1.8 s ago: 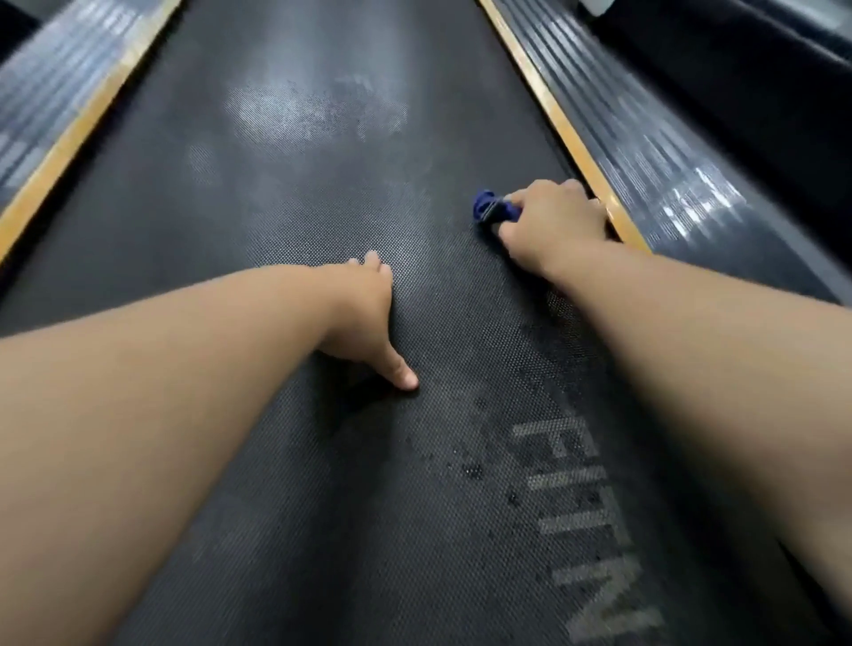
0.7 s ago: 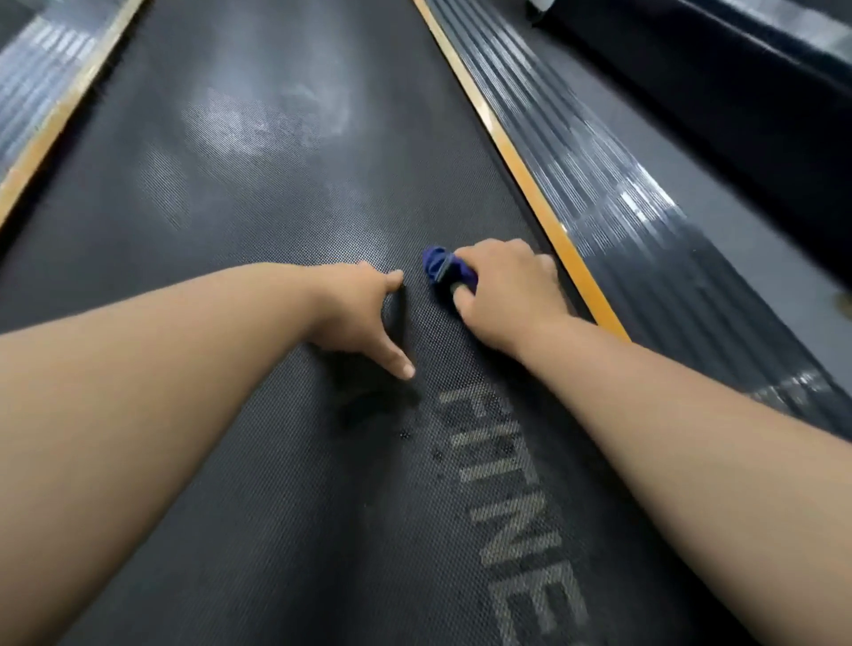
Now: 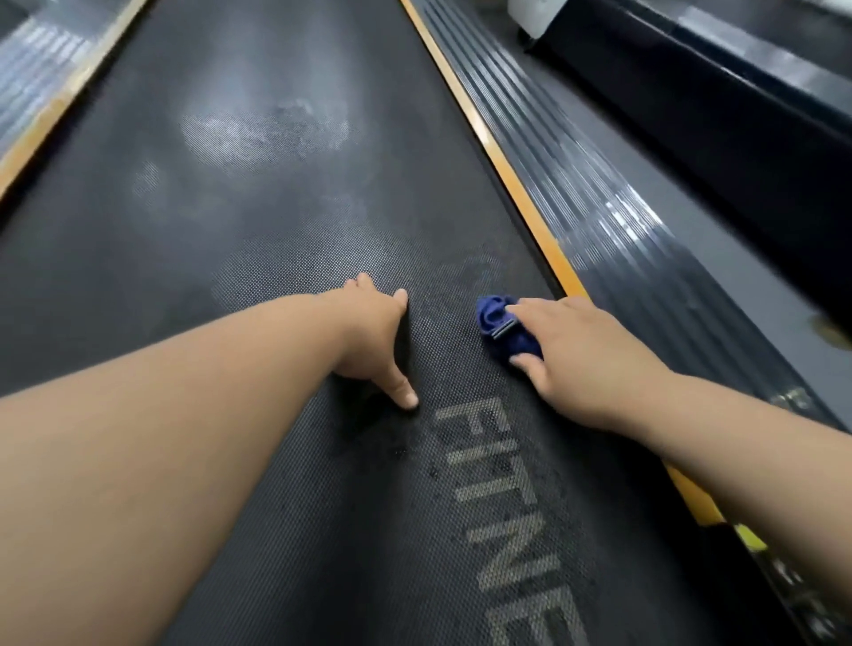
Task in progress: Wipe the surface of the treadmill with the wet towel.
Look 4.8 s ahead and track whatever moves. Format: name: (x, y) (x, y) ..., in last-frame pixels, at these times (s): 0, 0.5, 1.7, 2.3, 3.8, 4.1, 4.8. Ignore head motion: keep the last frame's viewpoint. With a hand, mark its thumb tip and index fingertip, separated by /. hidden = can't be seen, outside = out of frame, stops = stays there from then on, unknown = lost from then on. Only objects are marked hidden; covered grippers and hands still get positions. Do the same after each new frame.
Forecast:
blue towel: (505, 328) (474, 258) (498, 260) (638, 419) (571, 455) (527, 338) (492, 399)
left hand: (414, 411)/(402, 283) (428, 383)/(418, 260) (472, 368)/(429, 254) (681, 461)/(660, 345) (564, 485)/(582, 458) (519, 341)/(539, 315) (480, 391)/(504, 371)
right hand: (508, 351)/(508, 316) (489, 256)/(481, 235) (527, 263)/(508, 250) (686, 462)/(678, 364) (647, 388)/(621, 343) (622, 354)/(591, 329) (581, 385)/(549, 346)

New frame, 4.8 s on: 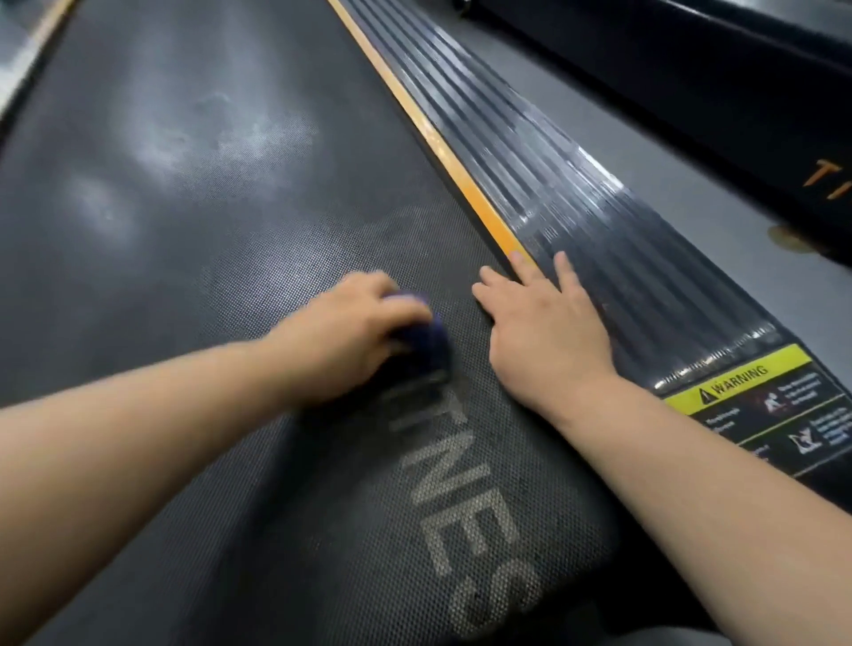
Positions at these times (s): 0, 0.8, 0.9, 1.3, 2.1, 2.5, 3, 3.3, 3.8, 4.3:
blue towel: (421, 337) (406, 431) (394, 357) (346, 335) (372, 241) (324, 380) (333, 393) (317, 416) (283, 412) (263, 355)
left hand: (406, 331)/(429, 308) (386, 453)/(419, 431) (381, 373)/(404, 348) (284, 308)/(294, 249) (289, 364)/(261, 284) (275, 369)/(259, 283) (264, 408)/(259, 316) (253, 417)/(253, 320) (210, 449)/(208, 331) (216, 445)/(209, 328)
right hand: (503, 309)/(473, 279) (504, 309)/(471, 277) (496, 302)/(469, 275) (320, 366)/(315, 296) (367, 251)/(366, 225) (325, 408)/(306, 367) (346, 397)/(315, 369) (324, 431)/(307, 391) (294, 426)/(274, 409) (283, 367)/(253, 337)

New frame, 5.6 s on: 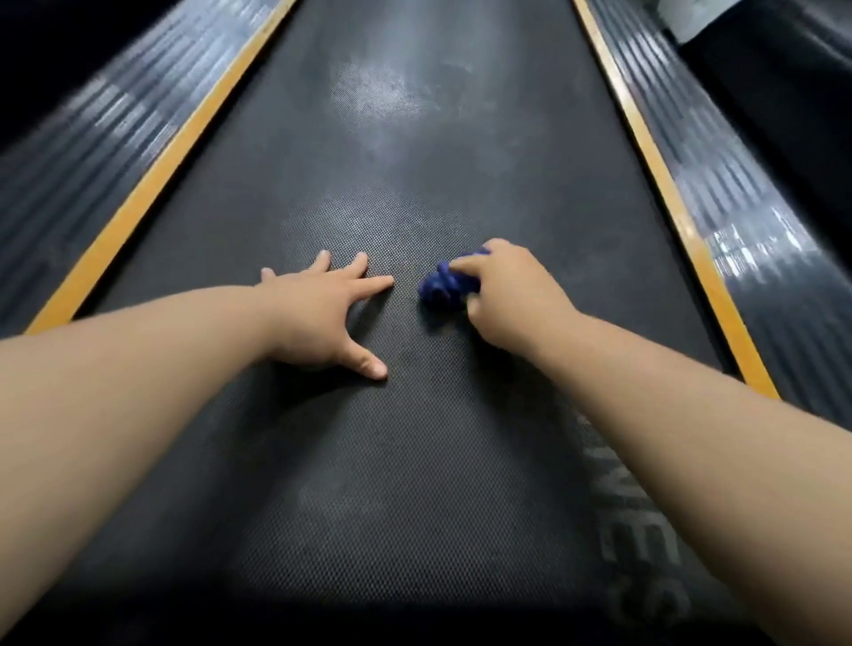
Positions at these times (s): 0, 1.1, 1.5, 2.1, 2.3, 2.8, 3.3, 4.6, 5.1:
blue towel: (450, 281) (403, 238) (383, 230) (380, 318) (371, 303) (334, 246) (322, 365) (312, 379) (273, 307)
left hand: (389, 381)/(395, 276) (355, 371)/(348, 245) (352, 366)/(344, 257) (298, 359)/(309, 264) (296, 357)/(301, 258) (295, 356)/(298, 257) (261, 371)/(281, 279) (293, 404)/(313, 384) (264, 324)/(285, 310)
right hand: (460, 290)/(447, 284) (418, 244)/(401, 233) (391, 231)/(379, 224) (389, 326)/(378, 307) (379, 308)/(362, 289) (344, 249)/(330, 242) (321, 377)/(286, 352) (401, 295)/(385, 256) (400, 260)/(386, 245)

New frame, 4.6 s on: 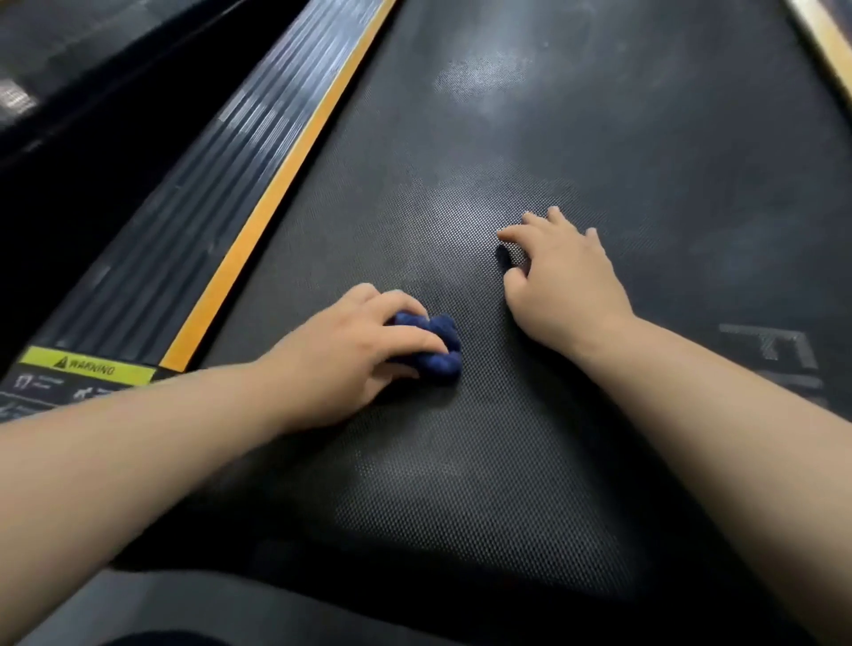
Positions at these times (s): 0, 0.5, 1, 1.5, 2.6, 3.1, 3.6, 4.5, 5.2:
blue towel: (429, 345) (392, 275) (440, 231) (448, 192) (366, 305) (362, 317) (367, 184) (309, 236) (316, 220)
left hand: (412, 367)/(429, 350) (384, 292)/(402, 279) (435, 244)/(450, 228) (443, 201)/(457, 183) (361, 315)/(377, 294) (356, 325)/(373, 301) (349, 167)/(341, 116) (198, 243)/(176, 212) (190, 248)/(177, 220)
right hand: (518, 263)/(500, 224) (517, 228)/(500, 214) (521, 229)/(511, 212) (520, 229)/(511, 212) (492, 218)/(479, 198) (428, 225)/(414, 214) (428, 209)/(425, 167) (305, 256)/(304, 243) (320, 228)/(308, 204)

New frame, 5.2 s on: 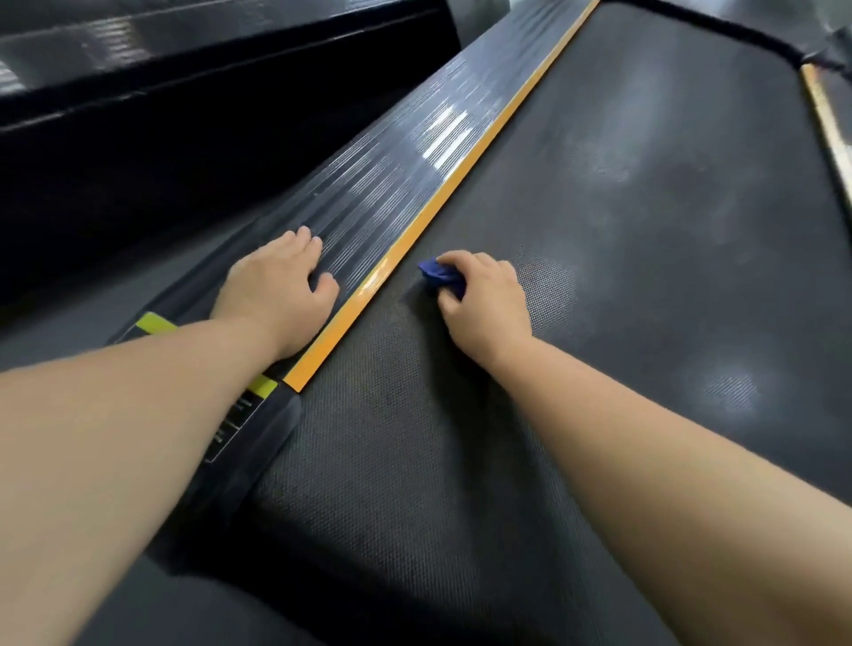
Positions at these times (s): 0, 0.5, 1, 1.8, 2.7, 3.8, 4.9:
blue towel: (443, 277) (441, 229) (462, 207) (430, 258) (384, 356) (343, 356) (355, 446)
left hand: (329, 267)/(316, 231) (329, 270)/(312, 225) (328, 269)/(314, 225) (315, 268)/(313, 225) (301, 282)/(325, 240) (289, 338)/(313, 297) (302, 360)/(324, 320)
right hand: (446, 287)/(439, 259) (442, 238)/(435, 214) (462, 218)/(465, 195) (444, 272)/(436, 250) (401, 373)/(393, 336) (346, 377)/(352, 347) (358, 487)/(361, 432)

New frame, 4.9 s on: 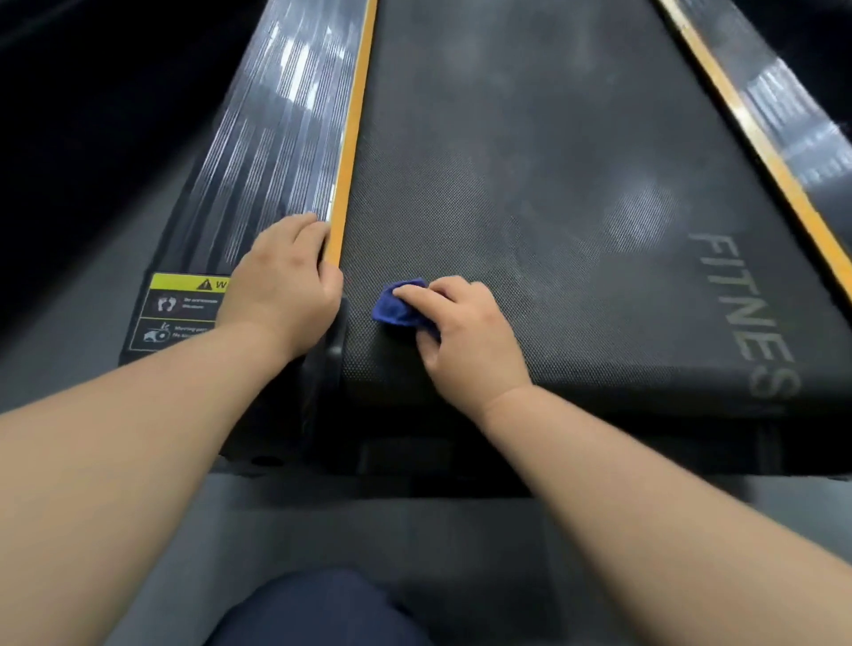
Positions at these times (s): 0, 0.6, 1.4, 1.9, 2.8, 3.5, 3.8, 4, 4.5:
blue towel: (401, 306) (491, 322) (445, 341) (465, 318) (547, 267) (582, 241) (539, 239) (540, 234) (503, 234)
left hand: (322, 259)/(320, 224) (323, 258)/(321, 224) (379, 330)/(392, 308) (431, 321)/(424, 260) (428, 324)/(424, 259) (428, 330)/(419, 248) (426, 338)/(423, 229) (431, 337)/(425, 225) (445, 321)/(431, 217)
right hand: (420, 331)/(399, 297) (502, 341)/(494, 314) (456, 364)/(445, 332) (490, 347)/(468, 310) (551, 269)/(539, 257) (591, 248)/(574, 240) (549, 249)/(536, 238) (546, 237)/(537, 232) (508, 237)/(496, 226)

